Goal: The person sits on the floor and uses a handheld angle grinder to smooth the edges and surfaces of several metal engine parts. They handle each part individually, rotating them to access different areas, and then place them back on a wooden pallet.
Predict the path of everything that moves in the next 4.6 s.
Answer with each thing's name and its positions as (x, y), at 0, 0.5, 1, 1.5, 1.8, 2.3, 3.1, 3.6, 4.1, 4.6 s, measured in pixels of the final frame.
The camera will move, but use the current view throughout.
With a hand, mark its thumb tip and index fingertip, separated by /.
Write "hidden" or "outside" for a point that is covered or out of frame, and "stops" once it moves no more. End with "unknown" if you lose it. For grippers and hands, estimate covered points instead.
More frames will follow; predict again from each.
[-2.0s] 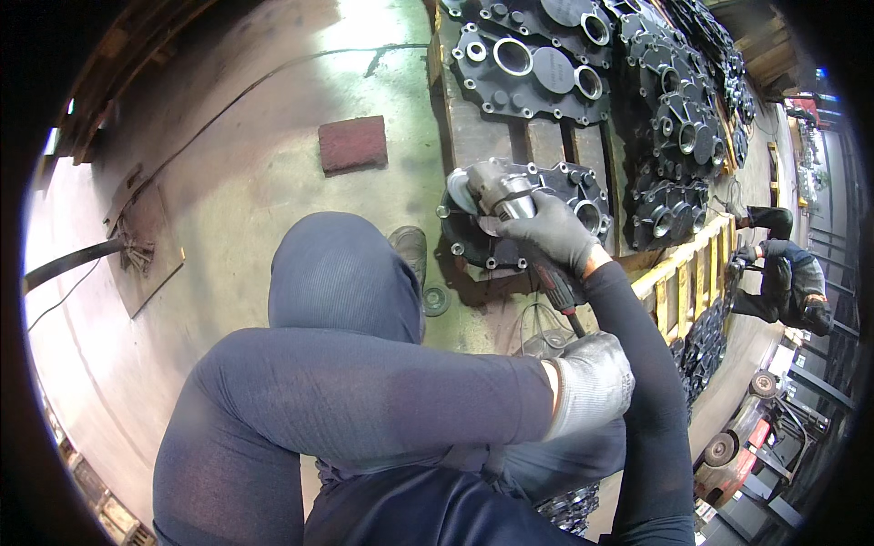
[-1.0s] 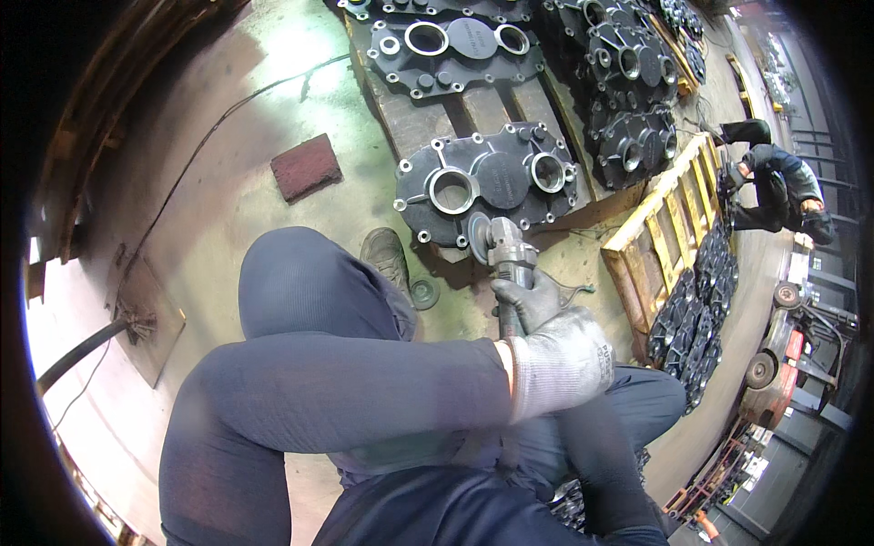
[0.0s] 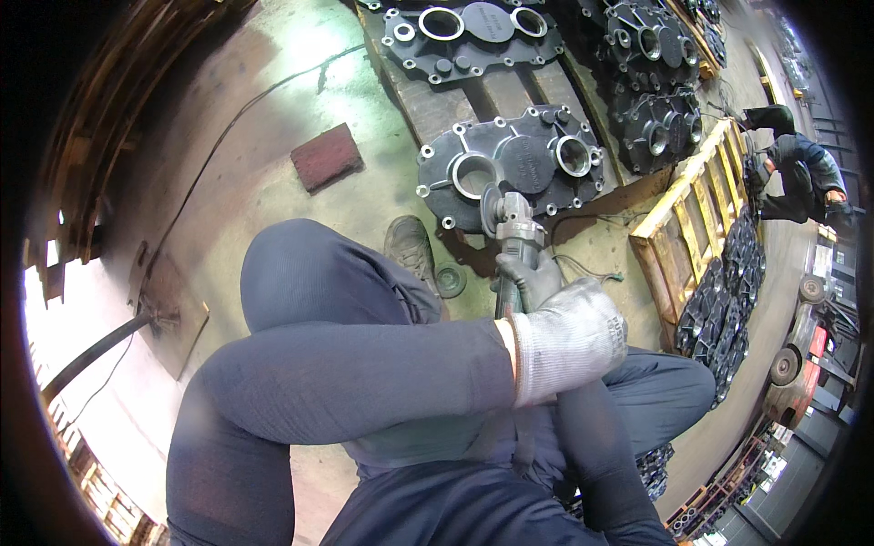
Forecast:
angle grinder: (516, 257) (493, 254) (535, 238) (644, 247) (626, 267) (614, 266) (607, 262) (621, 257) (626, 239) (628, 235)
left hand: (586, 348)/(584, 348) (584, 344)/(585, 341) (603, 351)/(599, 342) (580, 328)/(580, 317) (531, 333)/(529, 325) (553, 347)/(548, 338) (554, 340)/(550, 331) (560, 336)/(556, 323) (560, 329)/(552, 314) (568, 325)/(556, 310)
right hand: (502, 256)/(513, 254) (473, 274)/(500, 243) (531, 252)/(529, 206) (628, 253)/(645, 230) (611, 267)/(627, 252) (602, 270)/(616, 258) (595, 261)/(611, 248) (609, 261)/(624, 247) (612, 236)/(626, 232) (614, 231)/(627, 227)

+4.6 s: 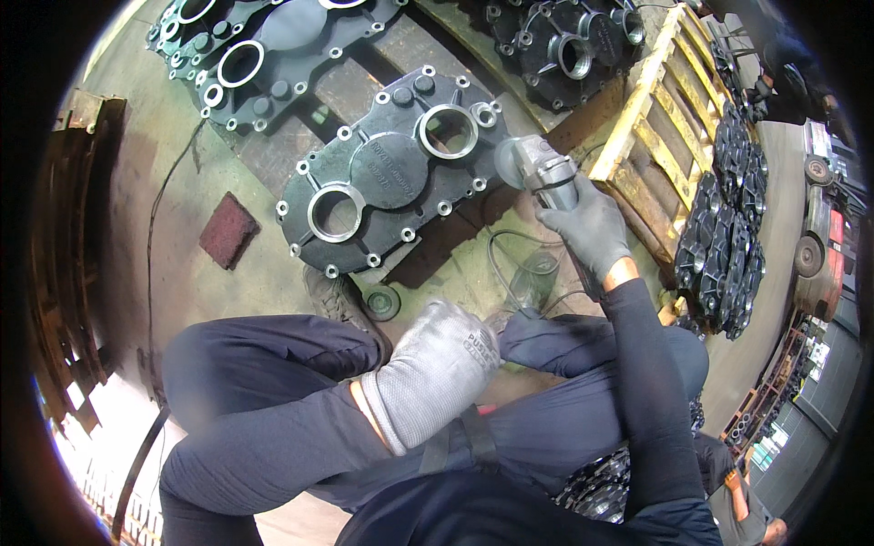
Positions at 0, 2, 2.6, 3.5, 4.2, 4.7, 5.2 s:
angle grinder: (564, 205) (579, 198) (566, 212) (568, 201) (533, 284) (495, 304) (488, 295)
dark metal gearbox cover with two round holes: (388, 172) (389, 176) (377, 197) stops
left hand: (481, 363)/(463, 348) (432, 186)/(441, 179) (455, 307)/(444, 297) (442, 325)/(436, 316) (474, 449)/(471, 433) (462, 440)/(458, 428) (476, 429)/(471, 414)
right hand: (538, 210)/(565, 192) (556, 209)/(581, 184) (547, 219)/(571, 189) (551, 212)/(571, 178) (508, 304)/(527, 263) (473, 321)/(495, 282) (467, 315)/(492, 277)

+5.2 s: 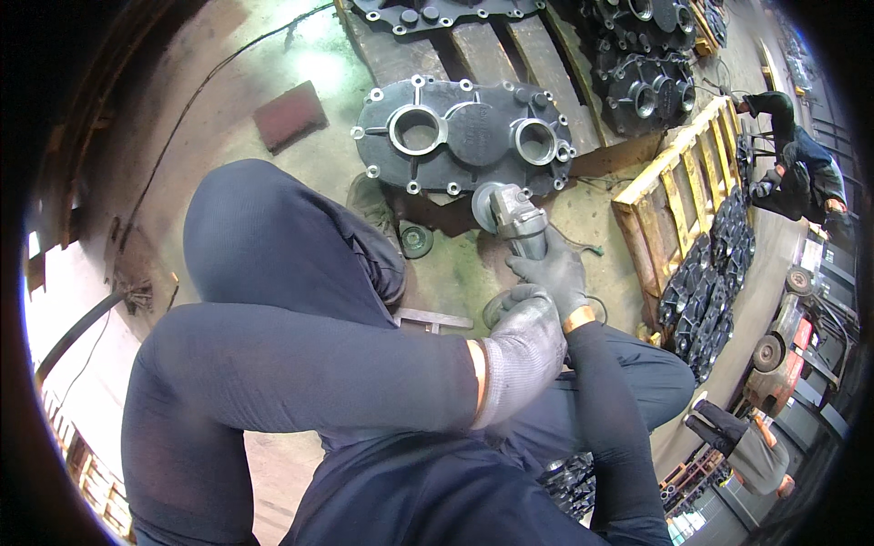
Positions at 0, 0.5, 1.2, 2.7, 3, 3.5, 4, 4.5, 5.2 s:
angle grinder: (531, 251) (507, 259) (506, 252) (443, 241) (424, 239) (420, 225) (402, 190) (400, 188) (490, 156)
left hand: (515, 358)/(509, 346) (525, 363)/(522, 348) (523, 350)/(525, 339) (539, 353)/(537, 346) (549, 354)/(548, 347) (555, 349)/(554, 341) (583, 348)/(580, 339) (579, 346)/(585, 332) (586, 338)/(577, 332)
right hand: (511, 262)/(536, 239) (488, 272)/(511, 241) (483, 271)/(508, 232) (423, 259)/(445, 215) (401, 257)/(425, 219) (397, 242)/(423, 206) (377, 208)/(411, 182) (375, 206)/(409, 176) (457, 164)/(487, 139)

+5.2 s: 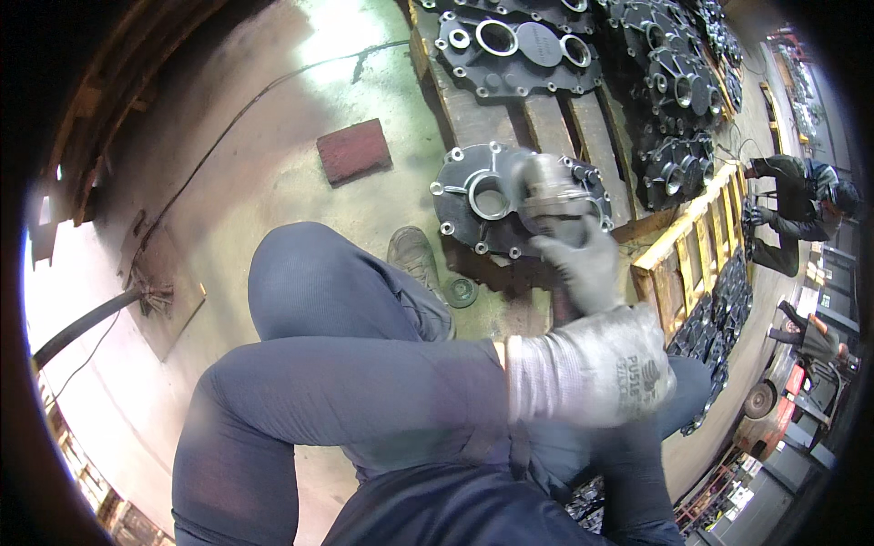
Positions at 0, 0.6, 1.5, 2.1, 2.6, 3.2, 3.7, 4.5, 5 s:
angle grinder: (563, 235) (741, 298) (734, 310) (723, 312) (712, 313) (605, 323) (601, 312) (604, 304) (603, 302)
dark metal gearbox cover with two round holes: (523, 201) (538, 203) (508, 190) (509, 190) (513, 192) (535, 203) stops
left hand: (633, 387)/(625, 383) (558, 266)/(548, 253) (572, 225)/(556, 216) (575, 242)/(560, 202) (568, 241)/(562, 209) (641, 257)/(636, 233) (637, 252)/(633, 228) stops
right hand: (538, 239)/(559, 217) (775, 283)/(761, 262) (768, 296)/(751, 275) (756, 297)/(736, 276) (734, 296)/(714, 284) (593, 326)/(606, 319) (587, 317)/(611, 305) (591, 311)/(623, 290) (590, 309)/(623, 288)

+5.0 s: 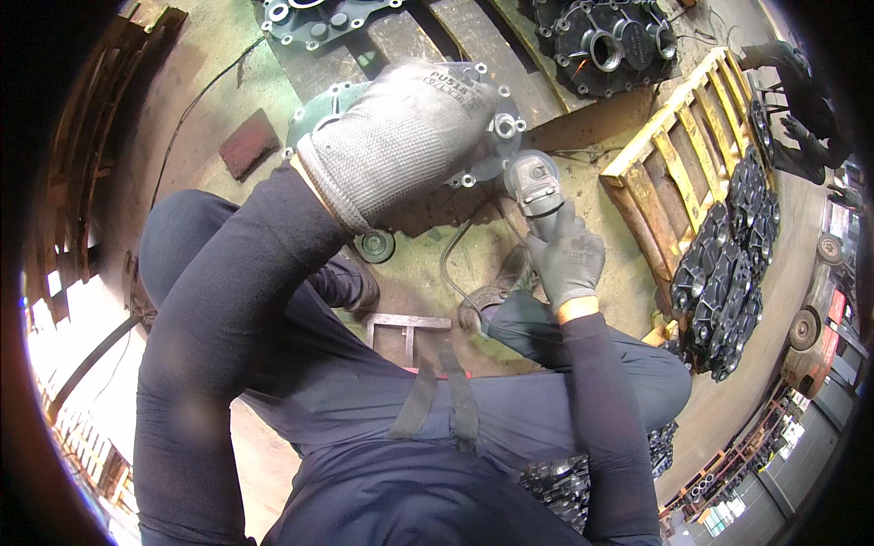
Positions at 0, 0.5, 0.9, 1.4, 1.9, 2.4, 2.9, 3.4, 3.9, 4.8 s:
angle grinder: (546, 227) (548, 223) (567, 223) (649, 223) (614, 222) (584, 218) (532, 229) (524, 230) (515, 232) (485, 235)
left hand: (493, 135)/(484, 104) (493, 137)/(484, 106) (476, 160)/(475, 141) (493, 207)/(507, 175) (462, 224)/(485, 188) (440, 228)/(457, 199) (435, 252)/(429, 251) (375, 86)/(358, 67) (379, 74)/(356, 72) (373, 77)/(351, 70)
right hand: (532, 239)/(572, 204) (531, 233)/(572, 200) (549, 229)/(584, 207) (650, 198)/(653, 198) (607, 200)/(613, 198) (566, 205)/(579, 193) (523, 241)/(547, 213) (513, 243)/(532, 209) (507, 250)/(523, 212) (474, 252)/(493, 216)

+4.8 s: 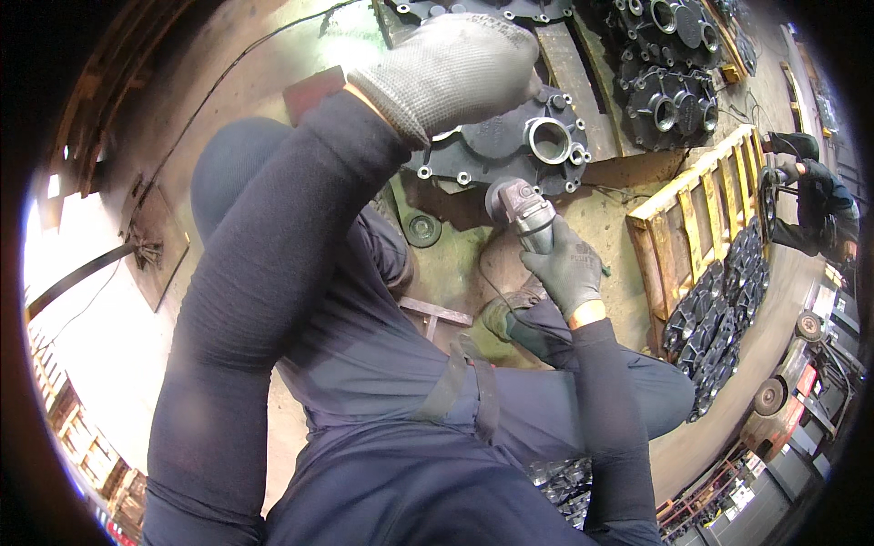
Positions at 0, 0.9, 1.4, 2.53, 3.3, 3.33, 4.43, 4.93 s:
angle grinder: (541, 243) (515, 245) (509, 244) (479, 227) (529, 217) (547, 211) (738, 269) (736, 270)
left hand: (535, 81)/(506, 64) (509, 76)/(496, 71) (500, 72)/(486, 66) (479, 66)/(484, 59) (489, 62)/(464, 46) (490, 64)/(465, 47) (534, 132)/(518, 110) (518, 129)/(515, 93)
right hand: (528, 255)/(551, 228) (500, 258)/(523, 229) (492, 258)/(517, 224) (462, 246)/(484, 211) (505, 231)/(524, 197) (523, 224)/(541, 193) (774, 244)/(746, 226) (767, 251)/(737, 238)

